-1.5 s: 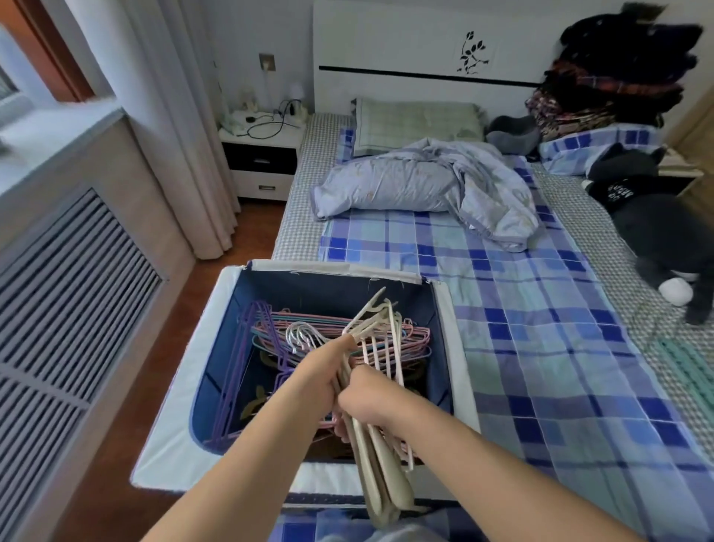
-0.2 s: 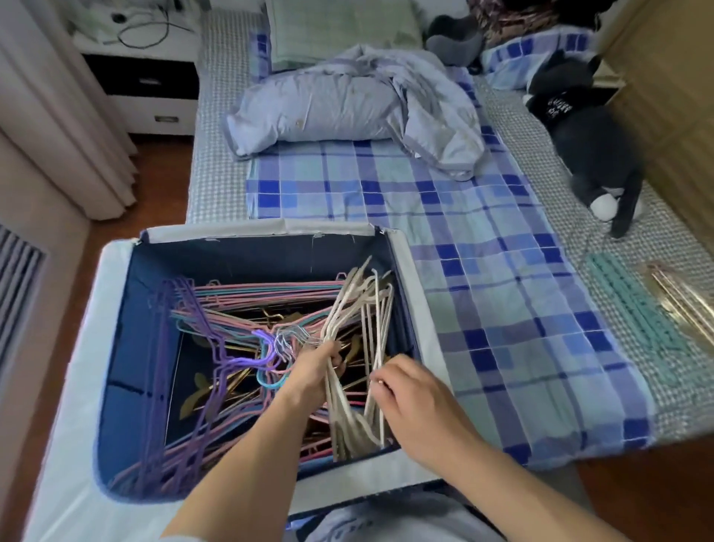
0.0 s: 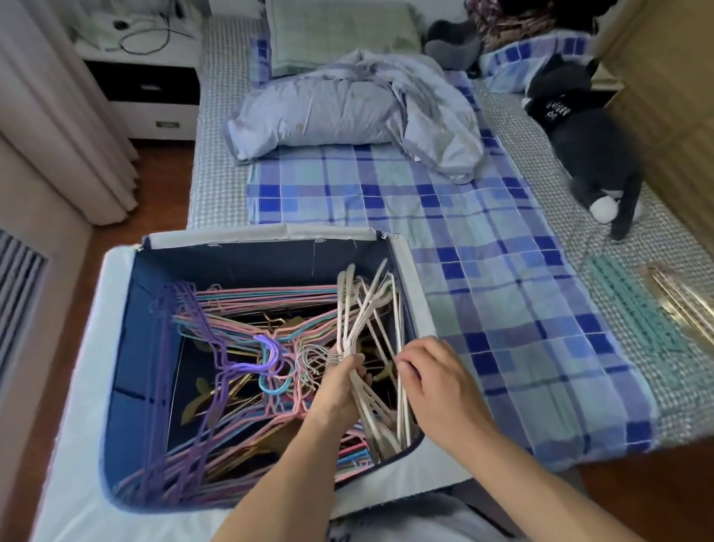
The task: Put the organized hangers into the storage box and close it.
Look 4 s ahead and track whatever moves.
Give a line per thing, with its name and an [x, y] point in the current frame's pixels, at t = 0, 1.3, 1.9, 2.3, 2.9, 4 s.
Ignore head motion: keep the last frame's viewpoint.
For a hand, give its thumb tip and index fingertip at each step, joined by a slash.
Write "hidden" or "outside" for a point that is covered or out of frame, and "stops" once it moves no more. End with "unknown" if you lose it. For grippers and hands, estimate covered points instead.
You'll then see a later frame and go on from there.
gold metal hanger: [689, 300] [689, 300] [689, 300] [690, 306] [628, 275] [555, 296]
gold metal hanger: [674, 313] [674, 313] [674, 313] [674, 313] [674, 313] [591, 254]
left hand: [366, 364]/[361, 365] [604, 347]/[621, 346] [678, 374]/[676, 381] [666, 372]/[670, 376] outside [651, 335]/[661, 344]
right hand: [403, 360]/[396, 362] [653, 374]/[640, 369] outside outside outside [682, 324]/[665, 332]

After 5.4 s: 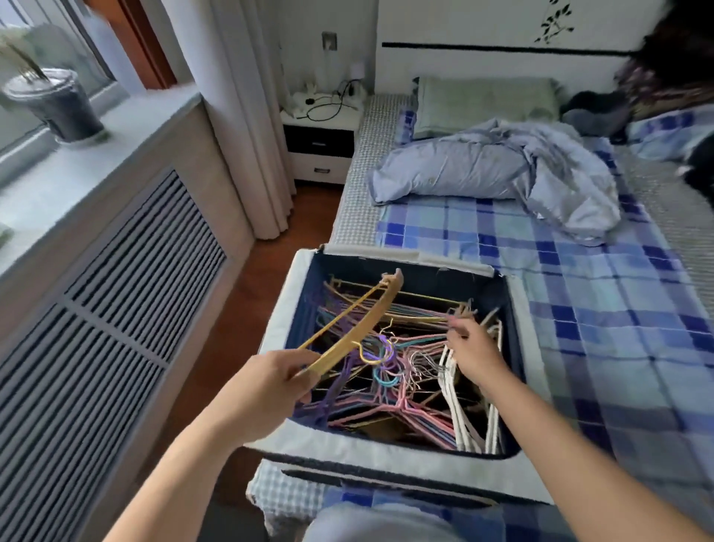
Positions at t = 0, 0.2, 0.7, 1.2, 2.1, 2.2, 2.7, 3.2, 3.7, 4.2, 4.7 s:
gold metal hanger: [346, 333] [371, 347] [393, 378] [407, 408] stops
left hand: [315, 367]/[323, 382] [349, 353]/[359, 361] [354, 373]/[359, 370] [362, 370]/[372, 378] outside outside outside outside outside outside outside
right hand: [450, 332]/[445, 321] [478, 357]/[470, 318] [441, 393]/[432, 391] [457, 382]/[446, 368] outside outside outside outside outside outside outside

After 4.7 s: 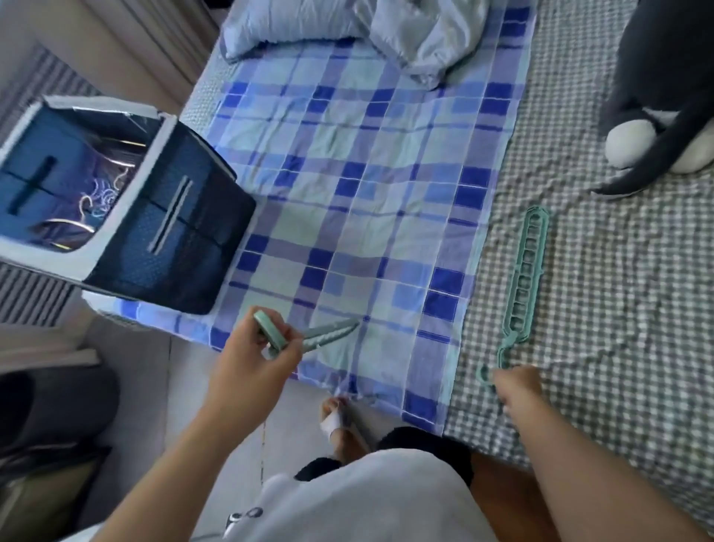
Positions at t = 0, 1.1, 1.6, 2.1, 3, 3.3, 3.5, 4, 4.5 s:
green multi-slot hanger: [312, 335] outside outside outside outside outside [10, 182] [69, 205] [66, 209]
green multi-slot hanger: [525, 279] outside outside [67, 144] [105, 162] stops
left hand: [300, 339]/[290, 336] outside outside outside outside outside outside outside outside/[10, 169]
right hand: [500, 378]/[511, 379] outside outside [66, 154]/[53, 149] [14, 190]/[47, 193] [38, 222]/[44, 195] [50, 228]/[59, 200] [93, 235]/[98, 202] [104, 114]/[117, 107]

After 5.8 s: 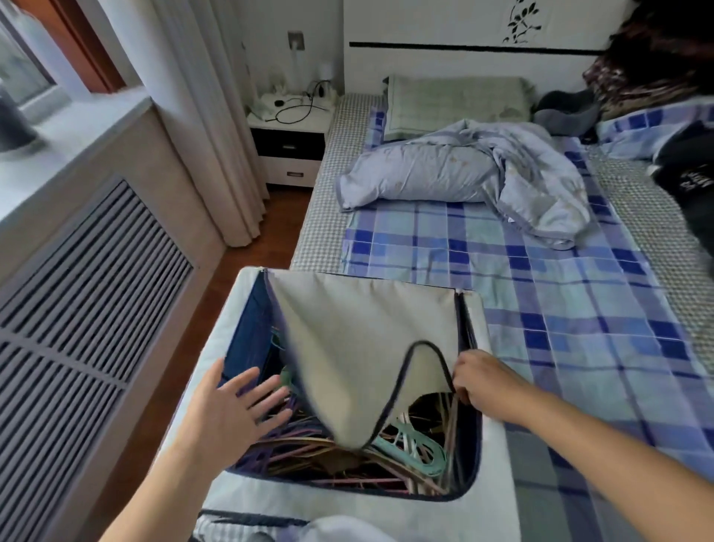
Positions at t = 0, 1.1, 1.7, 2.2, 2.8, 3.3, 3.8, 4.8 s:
gray fabric storage box lid: [357, 341] [344, 381] [334, 384] [303, 393] [274, 401] stops
left hand: [226, 362]/[267, 371] [235, 437]/[238, 435] [237, 445]/[239, 436] [216, 448]/[212, 439] [165, 427]/[153, 444] [163, 426]/[153, 443] [158, 429]/[158, 436] [152, 445]/[156, 450]
right hand: [471, 387]/[467, 401] [471, 286]/[469, 293] [483, 427]/[473, 439] [332, 483]/[329, 500] [252, 269]/[253, 262] [249, 277]/[255, 280] [207, 414]/[206, 420] [197, 445]/[200, 454]

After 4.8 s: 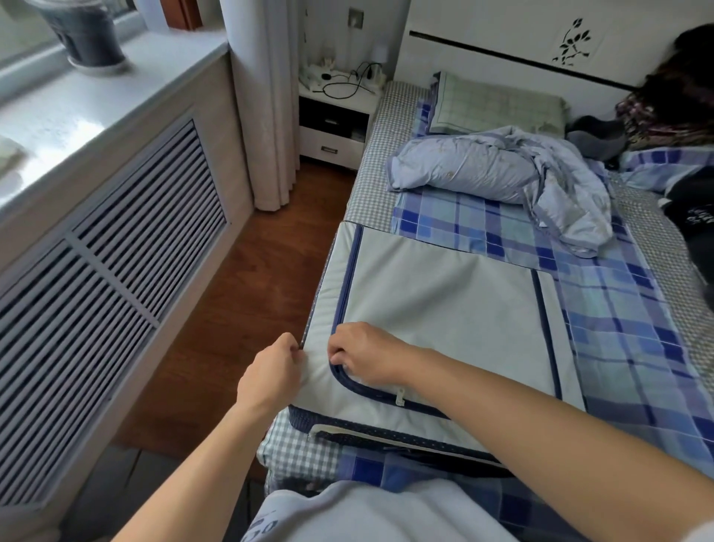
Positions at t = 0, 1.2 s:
right hand: [335, 354]/[336, 362] [430, 406]/[430, 409]

